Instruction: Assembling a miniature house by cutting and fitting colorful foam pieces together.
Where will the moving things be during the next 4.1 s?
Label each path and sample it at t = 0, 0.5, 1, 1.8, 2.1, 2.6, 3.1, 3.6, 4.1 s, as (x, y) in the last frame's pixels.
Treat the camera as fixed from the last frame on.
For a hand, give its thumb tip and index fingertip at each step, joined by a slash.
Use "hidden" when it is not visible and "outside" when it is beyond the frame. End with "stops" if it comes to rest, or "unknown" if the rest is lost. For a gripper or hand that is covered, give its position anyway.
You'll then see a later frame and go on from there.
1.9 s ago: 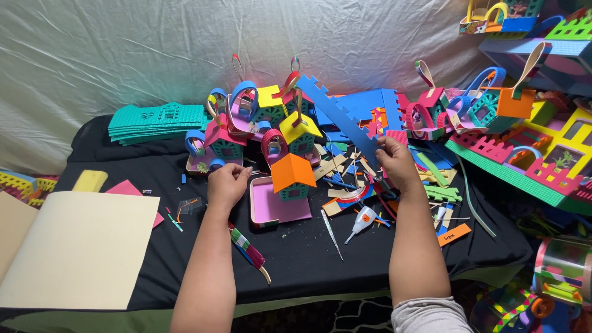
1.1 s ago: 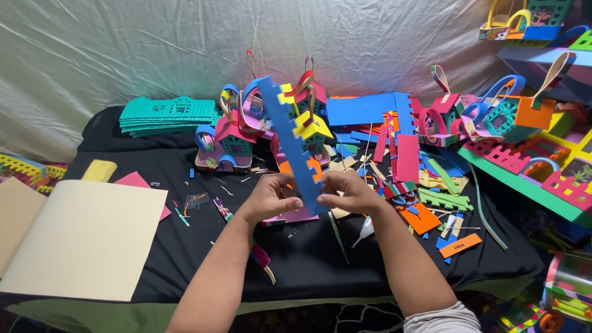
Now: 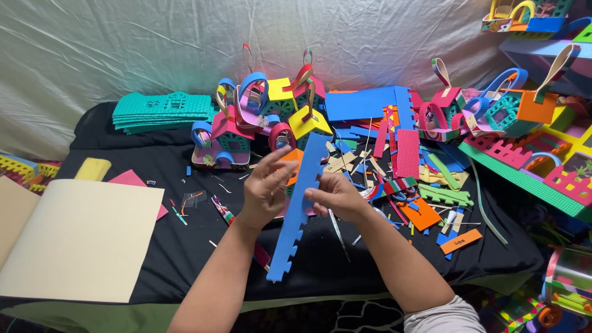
long blue notched foam strip: (297, 207) (323, 170) (362, 188) (306, 147) (268, 135) (264, 135) (272, 138) stops
left hand: (285, 172)/(298, 163) (313, 189)/(314, 183) (297, 186)/(307, 206) (301, 175)/(298, 176) (273, 156)/(275, 166) (268, 155)/(270, 168) (275, 161)/(275, 173) stops
right hand: (304, 194)/(306, 196) (329, 176)/(325, 159) (386, 196)/(369, 191) (315, 173)/(314, 163) (300, 186)/(305, 152) (295, 204)/(299, 150) (357, 138)/(354, 128) (366, 137)/(362, 124) (371, 138)/(370, 112)

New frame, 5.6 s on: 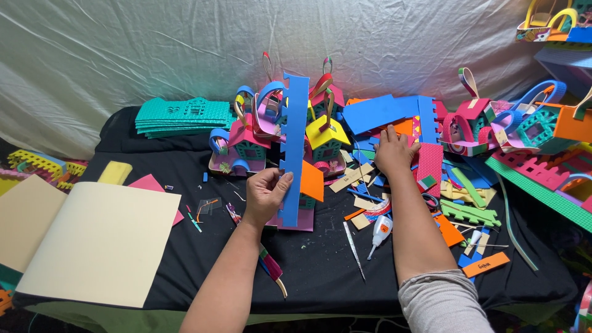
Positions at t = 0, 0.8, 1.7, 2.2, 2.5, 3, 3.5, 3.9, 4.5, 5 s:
long blue notched foam strip: (294, 151) (290, 148) (290, 148) (290, 146) (284, 145) (281, 145) (270, 138) (259, 137) stops
multicolored patterned strip: (377, 210) (377, 210) (377, 210) (377, 210) (377, 210) (388, 212) (406, 161) (391, 176) (389, 210) (389, 210)
long tan foam strip: hidden hidden hidden (394, 159) (397, 170) (400, 181) stops
left hand: (293, 173)/(292, 181) (289, 172)/(291, 183) (291, 169)/(292, 182) (288, 171)/(290, 182) (285, 169)/(287, 180) (284, 168)/(286, 179) (273, 163)/(277, 176) (263, 161)/(270, 176) stops
right hand: (376, 144)/(383, 131) (376, 144)/(382, 132) (379, 132)/(382, 132) (392, 166)/(393, 167) (396, 172)/(397, 171) (392, 208)/(393, 199) (416, 160)/(408, 152) (390, 173)/(381, 160) (436, 211)/(437, 198) (422, 170)/(426, 170)

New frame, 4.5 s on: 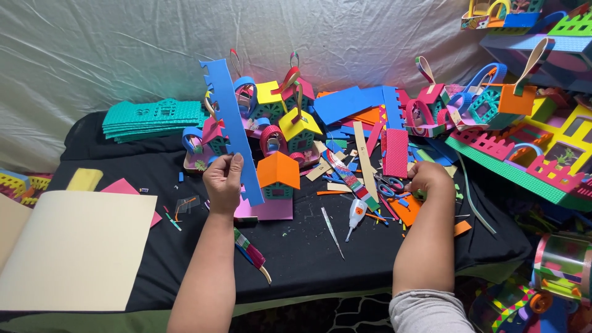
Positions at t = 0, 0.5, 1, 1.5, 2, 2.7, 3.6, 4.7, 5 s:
long blue notched foam strip: (235, 132) (235, 132) (206, 127) (164, 131) (316, 148) (317, 145) (328, 141) (315, 146) (331, 132)
orange-roofed foam house on pink base: (272, 187) (272, 187) (272, 187) (272, 187) (272, 187) (280, 193) (294, 189) stops
left hand: (239, 154)/(246, 168) (239, 154)/(246, 168) (213, 149)/(220, 167) (183, 156)/(196, 163) (281, 178)/(288, 174) (250, 188)/(248, 181) (267, 181)/(267, 175) (269, 179)/(268, 172) (269, 190)/(256, 196)
right hand: (405, 192)/(406, 179) (390, 154)/(393, 154) (318, 184)/(315, 184) (320, 178)/(316, 169) (308, 168)/(306, 176) (334, 158)/(331, 150) (342, 153)/(339, 149) (333, 154)/(333, 151) (347, 147)/(349, 145)

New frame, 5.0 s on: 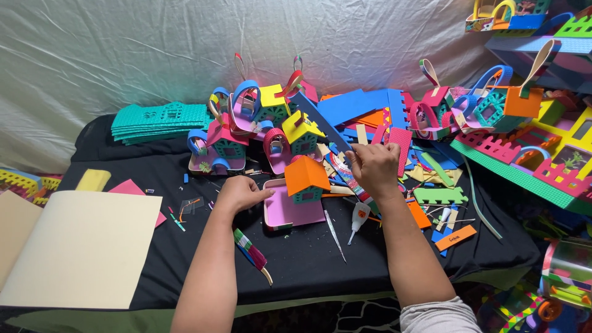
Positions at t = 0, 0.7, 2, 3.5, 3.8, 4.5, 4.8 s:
long blue notched foam strip: (333, 137) (329, 141) (289, 187) (293, 177) (238, 144) (243, 149) (350, 253)
left hand: (271, 194)/(258, 200) (265, 194)/(263, 185) (291, 194)/(305, 183) (290, 196)/(291, 199) (241, 160)/(248, 154) (245, 159)/(254, 158) (326, 262)/(322, 263)
right hand: (348, 152)/(350, 150) (340, 154)/(341, 152) (295, 208)/(292, 210) (357, 158)/(352, 137) (362, 210)/(355, 199) (365, 224)/(359, 215) (368, 222)/(361, 216)

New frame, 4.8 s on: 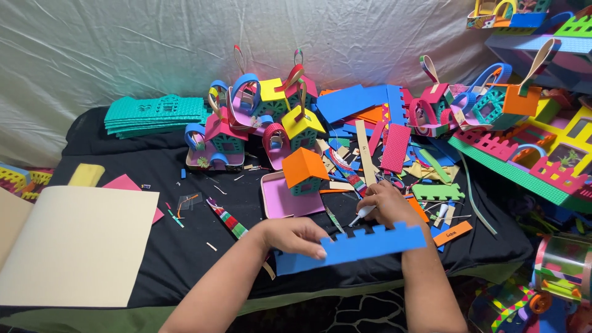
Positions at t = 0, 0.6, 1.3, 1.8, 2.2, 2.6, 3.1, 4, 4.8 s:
long blue notched foam strip: (352, 248) (343, 274) (299, 176) (241, 137) (245, 138) (250, 140) (254, 141) (260, 144) (266, 141)
orange-roofed foam house on pink base: (296, 184) (296, 184) (296, 184) (293, 188) (287, 185) stops
small white glue bottle: (365, 212) (387, 189) (352, 206) (350, 202) (348, 199) (346, 196) (345, 187) (314, 177) (314, 177)
left hand: (328, 256)/(324, 258) (321, 275)/(313, 274) (297, 199)/(310, 201) (240, 152)/(253, 153) (242, 156)/(256, 159) (246, 162)/(259, 161) (250, 161)/(260, 160) (265, 164)/(266, 153) (275, 159)/(272, 158)
right hand: (367, 217)/(360, 211) (384, 194)/(379, 186) (348, 219)/(355, 177) (312, 192)/(316, 156) (298, 186)/(292, 147) (326, 176)/(332, 151) (342, 199)/(348, 187) (370, 173)/(374, 165) (391, 193)/(395, 180)

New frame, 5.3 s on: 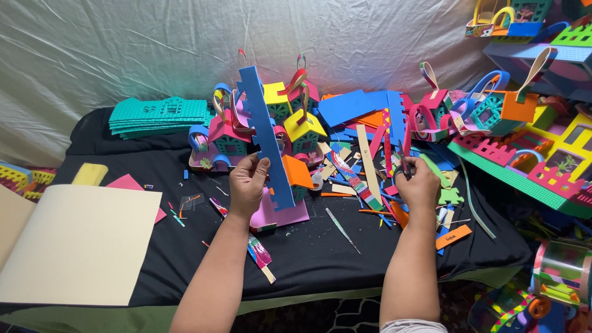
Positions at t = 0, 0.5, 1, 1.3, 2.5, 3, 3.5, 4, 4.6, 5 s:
long blue notched foam strip: (266, 137) (278, 147) (325, 134) (279, 108) (288, 113) (288, 115) (282, 112) (334, 238) (322, 232) (318, 215)
dark-handled scissors: (404, 167) (347, 188) (340, 182) (326, 198) (308, 212) (308, 212) (307, 213) (353, 191) (333, 197) (336, 188)
pink textured foam rectangle: (406, 141) (393, 154) stops
left hand: (269, 159)/(272, 157) (277, 166)/(278, 169) (316, 192)/(314, 194) (292, 174)/(292, 175) (297, 173)/(296, 174) (297, 174)/(298, 176) (292, 172)/(293, 174) (290, 184)/(302, 181) (318, 201)/(321, 181) (320, 202)/(322, 177)
right hand: (399, 173)/(405, 163) (329, 189)/(336, 168) (321, 187)/(335, 169) (308, 205)/(314, 185) (295, 218)/(294, 205) (296, 218)/(294, 207) (293, 222)/(295, 208) (359, 205)/(339, 171) (316, 216)/(312, 182) (319, 203)/(325, 182)

